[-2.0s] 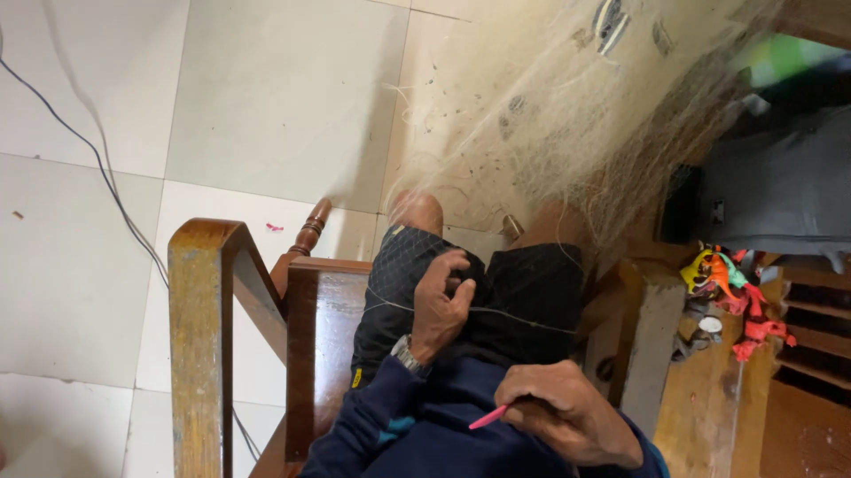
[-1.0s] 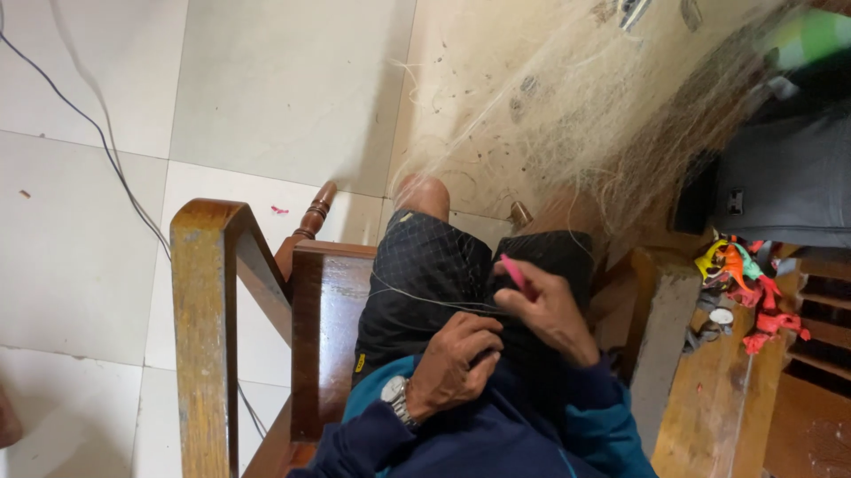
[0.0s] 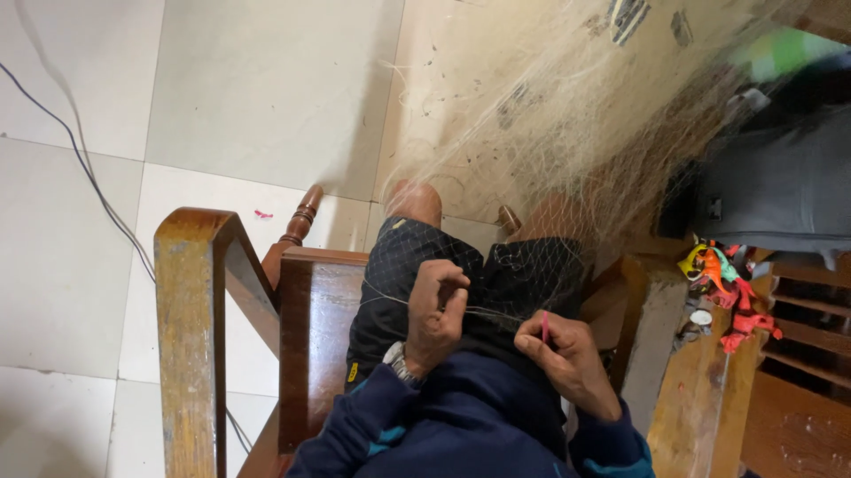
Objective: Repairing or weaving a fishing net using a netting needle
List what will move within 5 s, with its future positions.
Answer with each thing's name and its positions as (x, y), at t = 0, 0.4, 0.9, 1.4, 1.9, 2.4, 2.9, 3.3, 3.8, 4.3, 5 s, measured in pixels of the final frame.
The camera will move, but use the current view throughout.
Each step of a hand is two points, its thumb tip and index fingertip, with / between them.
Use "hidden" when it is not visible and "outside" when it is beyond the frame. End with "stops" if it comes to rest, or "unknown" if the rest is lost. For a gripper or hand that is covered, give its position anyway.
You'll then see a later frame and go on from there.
pink netting needle: (544, 329) (540, 330) (514, 319) (479, 284) (482, 287) (426, 293) (349, 459) outside outside outside (384, 376)
translucent nylon fishing net: (585, 119) (578, 116) (564, 111) (569, 110) (567, 110) (566, 113) (550, 114) (551, 115) (546, 115) (539, 114) (536, 114)
left hand: (459, 286)/(463, 280) (448, 298)/(451, 293) (437, 306)/(441, 301) (436, 304)/(441, 302) (435, 304)/(439, 304) (434, 335)/(439, 335) (423, 303)/(431, 301) (442, 299)/(449, 298) (446, 297)/(454, 292) (435, 294)/(442, 301) (427, 289)/(429, 299)
right hand: (517, 334)/(523, 350) (511, 336)/(521, 352) (498, 328)/(505, 326) (489, 288)/(484, 280) (487, 289)/(484, 284) (432, 293)/(439, 297) (370, 435)/(360, 440) outside/(348, 477) outside outside outside

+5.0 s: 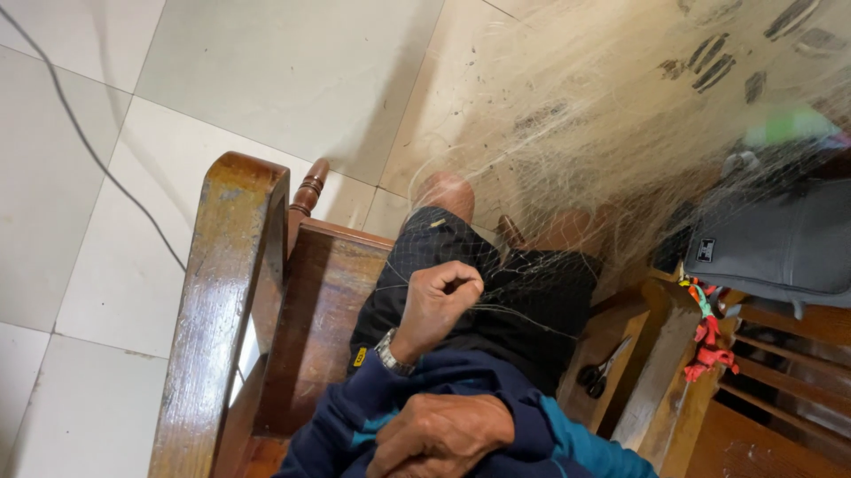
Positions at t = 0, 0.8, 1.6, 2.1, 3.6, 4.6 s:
pink netting needle: (445, 361) (510, 247) (501, 211) (481, 260) hidden hidden
left hand: (478, 281)/(479, 291) (475, 276)/(478, 283) (470, 271)/(471, 277) (468, 265)/(470, 268) (468, 271)/(468, 284) (492, 324)/(481, 323)
right hand: outside (542, 236)/(524, 241) (501, 233)/(489, 243) (481, 270)/(469, 256) outside outside

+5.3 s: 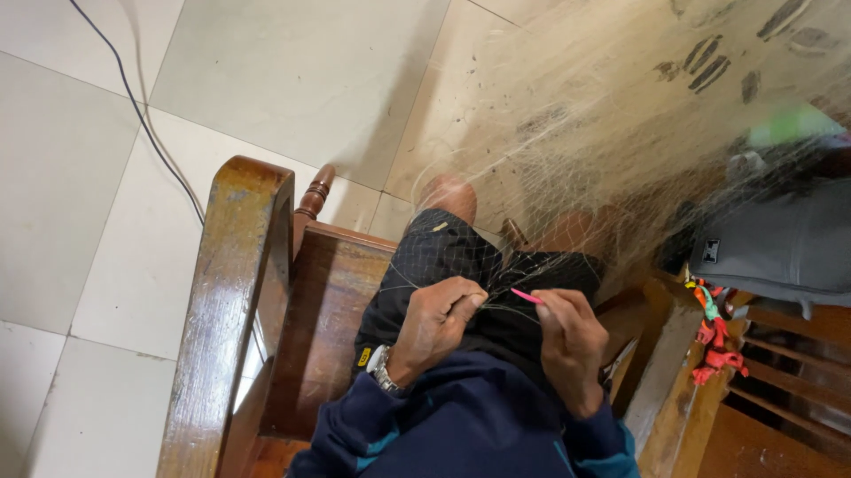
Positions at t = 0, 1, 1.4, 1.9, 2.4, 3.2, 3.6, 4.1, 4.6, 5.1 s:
pink netting needle: (531, 297) (462, 303) (557, 420) (731, 426) (567, 307) (554, 341) (550, 342) (538, 302) (571, 283) (498, 297)
left hand: (481, 297)/(485, 299) (477, 282)/(481, 293) (472, 286)/(481, 292) (471, 293)/(483, 300) (468, 296)/(488, 290) (471, 273)/(483, 272) (493, 294)/(500, 278) (460, 298)/(470, 289) (463, 301)/(473, 291) (458, 300)/(465, 304)
right hand: (544, 304)/(536, 297) (480, 297)/(480, 289) (568, 452)/(553, 432) (756, 452)/(746, 429) (573, 324)/(571, 304) (517, 329)/(512, 334) (517, 329)/(512, 336) (517, 306)/(518, 279) (552, 278)/(539, 279) (509, 293)/(501, 291)

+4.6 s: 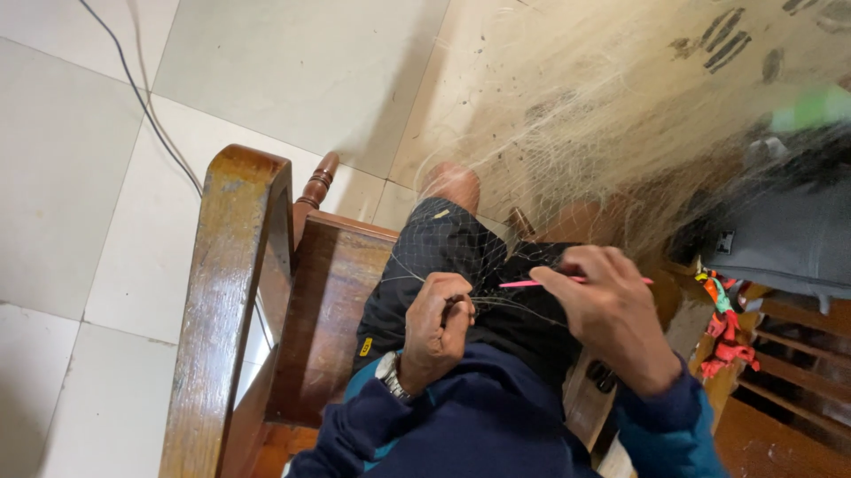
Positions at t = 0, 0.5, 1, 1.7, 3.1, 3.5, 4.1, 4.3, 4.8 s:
pink netting needle: (572, 280) (497, 293) (473, 292) (675, 262) (532, 270) (508, 286) (493, 289) (551, 316) (450, 457)
translucent nylon fishing net: (638, 119) (632, 117) (642, 119) (643, 120) (644, 115) (643, 120) (649, 122) (650, 123) (656, 125)
left hand: (461, 298)/(471, 288) (455, 297)/(463, 302) (464, 312)/(458, 319) (468, 298)/(472, 295) (481, 288)/(480, 291) (479, 289)/(479, 291) (496, 293)/(494, 291) (492, 290)/(493, 297) (488, 286)/(487, 295)
right hand: (552, 275)/(539, 276) (508, 289)/(501, 287) (478, 302)/(470, 285) (675, 270)/(664, 250) (549, 272)/(534, 266) (528, 287)/(517, 280) (495, 284)/(490, 277) (540, 316)/(543, 314) (467, 457)/(438, 464)

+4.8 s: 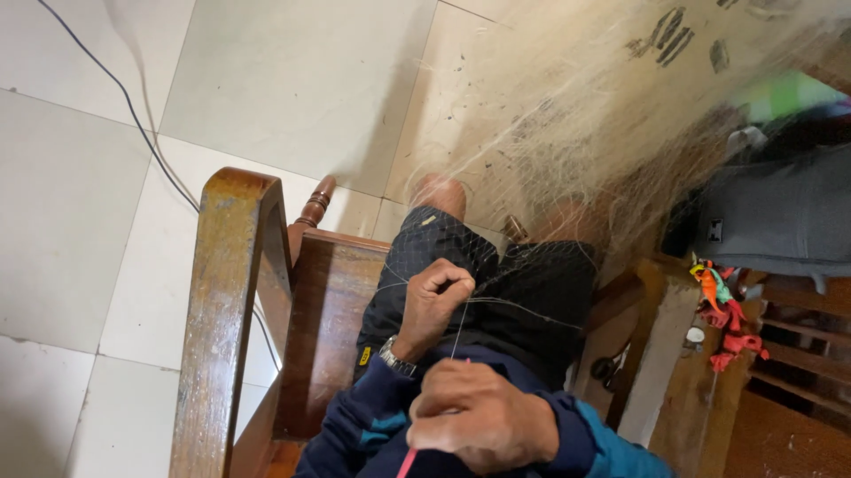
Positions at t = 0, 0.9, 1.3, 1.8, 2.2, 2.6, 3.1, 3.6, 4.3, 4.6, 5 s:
pink netting needle: (425, 432) (630, 206) (618, 183) (318, 435) (492, 280) (480, 288) (439, 287) (401, 398) (651, 286) (659, 282) (608, 273)
left hand: (471, 282)/(470, 291) (464, 295)/(464, 289) (461, 296)/(462, 296) (461, 295)/(461, 308) (445, 288)/(453, 290) (438, 281)/(450, 287) (448, 280)/(446, 289) (437, 276)/(446, 293) (447, 296)/(452, 304) (467, 300)/(474, 287) (456, 288)/(475, 281)
right hand: (439, 429)/(415, 440) (631, 214)/(627, 204) (618, 189)/(621, 181) (363, 409)/(338, 419) (504, 287)/(493, 280) (495, 289)/(490, 285) (456, 288)/(451, 277) (401, 406)/(392, 403) (648, 288)/(667, 287) (664, 287)/(667, 273) (583, 280)/(582, 273)

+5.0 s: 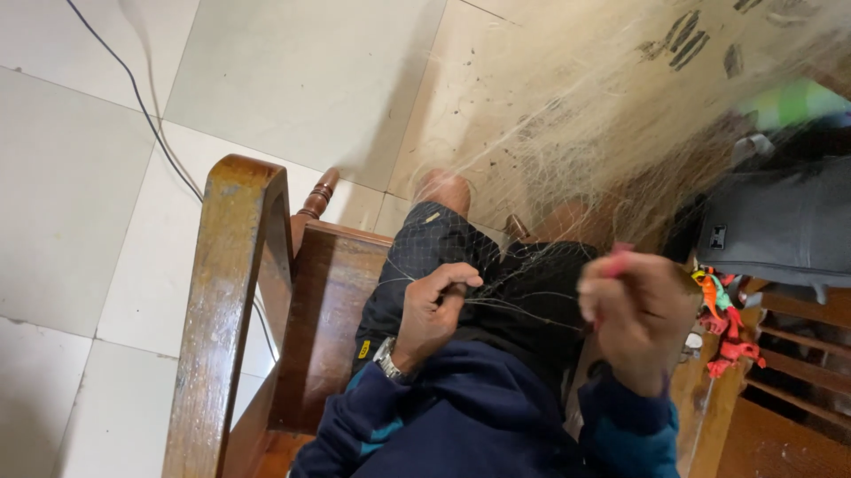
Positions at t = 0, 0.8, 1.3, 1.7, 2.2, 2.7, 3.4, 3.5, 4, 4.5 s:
pink netting needle: (614, 272) (522, 321) (668, 305) (627, 271) (528, 286) (530, 284) (519, 278) (521, 279) (521, 279) (521, 292)
translucent nylon fishing net: (622, 117) (615, 116) (611, 117) (611, 111) (615, 108) (602, 106) (605, 109) (604, 110) (602, 114) (612, 117)
left hand: (460, 284)/(479, 277) (464, 288)/(480, 287) (472, 297)/(483, 291) (479, 291)/(485, 288) (488, 296)/(493, 296) (483, 295)/(486, 298) (485, 298)/(489, 304) (485, 300)/(488, 304) (487, 301)/(493, 298) (486, 305)/(513, 284)
right hand: (590, 279)/(589, 272) (486, 317)/(484, 325) (680, 283)/(634, 266) (619, 275)/(598, 249) (532, 297)/(535, 279) (532, 303)/(530, 284) (523, 298)/(519, 283) (523, 297)/(520, 282) (521, 290)/(514, 283) (525, 302)/(519, 293)

